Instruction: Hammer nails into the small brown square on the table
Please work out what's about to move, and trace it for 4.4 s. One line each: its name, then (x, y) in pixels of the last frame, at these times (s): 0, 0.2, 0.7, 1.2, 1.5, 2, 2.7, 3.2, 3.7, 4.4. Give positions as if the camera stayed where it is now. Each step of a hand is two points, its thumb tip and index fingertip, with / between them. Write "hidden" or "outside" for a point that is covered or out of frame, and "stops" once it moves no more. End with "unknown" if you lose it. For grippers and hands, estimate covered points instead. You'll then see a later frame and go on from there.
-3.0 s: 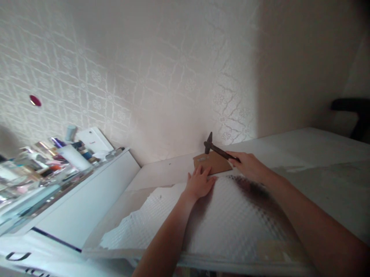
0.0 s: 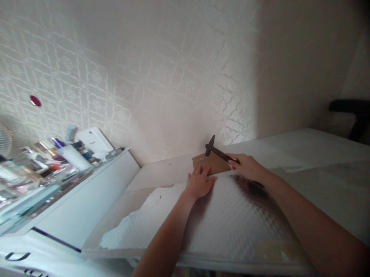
hammer with dark wooden handle: (219, 152) (219, 151) (218, 152) (218, 154) (217, 151) (218, 145) (241, 134) (218, 141) (213, 152) (211, 153)
small brown square board: (212, 163) (212, 163) (212, 163) (212, 163) (212, 163) (212, 163) (209, 165) (200, 164) (197, 163) (201, 163)
right hand: (230, 161)/(223, 156) (230, 160)/(223, 154) (230, 161)/(222, 156) (230, 161)/(222, 156) (228, 161)/(222, 152) (231, 156)/(232, 141) (233, 146)/(233, 144) (228, 159)/(225, 148) (224, 167)/(219, 156) (222, 168)/(218, 157)

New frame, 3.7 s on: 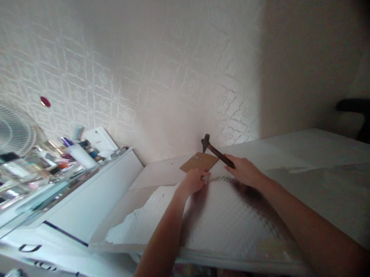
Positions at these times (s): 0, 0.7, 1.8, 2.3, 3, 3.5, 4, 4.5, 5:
left hand: (202, 180)/(212, 175) (203, 181)/(215, 174) (199, 175)/(208, 160) unknown

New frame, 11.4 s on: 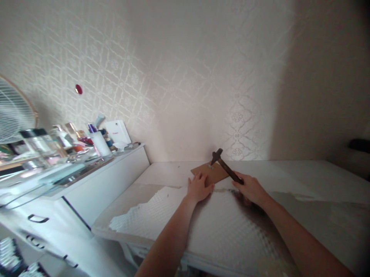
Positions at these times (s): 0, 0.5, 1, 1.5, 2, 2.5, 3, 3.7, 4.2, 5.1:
hammer with dark wooden handle: (225, 166) (230, 162) (231, 159) (228, 167) stops
small brown square board: (211, 172) (216, 175) (222, 177) (216, 175) stops
small metal nail: (179, 166) (179, 166) (179, 166) (179, 166) hidden hidden hidden (213, 164) stops
left hand: (214, 184)/(207, 175) (211, 180)/(205, 173) (220, 187)/(215, 179) (213, 183)/(209, 184) (185, 173)/(185, 170) (179, 166)/(177, 164) (185, 164)/(185, 164) (211, 164)/(212, 164) (212, 167)/(212, 166) (211, 166)/(212, 167)
right hand: (234, 182)/(229, 172) (236, 178)/(233, 167) (238, 175)/(235, 165) (237, 182)/(232, 173) (238, 181)/(232, 174) stops

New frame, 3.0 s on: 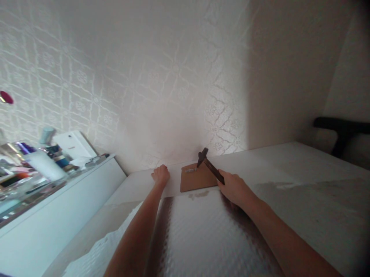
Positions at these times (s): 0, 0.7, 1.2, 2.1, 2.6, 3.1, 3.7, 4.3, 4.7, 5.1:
hammer with dark wooden handle: (210, 167) (211, 166) (212, 166) (211, 166) (210, 160) (207, 161) (202, 168) stops
small brown square board: (198, 178) (198, 178) (198, 178) (198, 178) (196, 174) (191, 175) (188, 176) stops
left hand: (165, 170)/(167, 169) (192, 165)/(194, 164) (194, 168)/(195, 167) (193, 167)/(194, 168) (211, 174)/(205, 173) (196, 194)/(201, 179) (192, 193)/(198, 180) stops
right hand: (220, 182)/(216, 176) (219, 182)/(216, 175) (220, 181)/(217, 177) (220, 181)/(216, 175) (219, 177)/(216, 167) (216, 178)/(212, 165) (213, 184)/(207, 172) stops

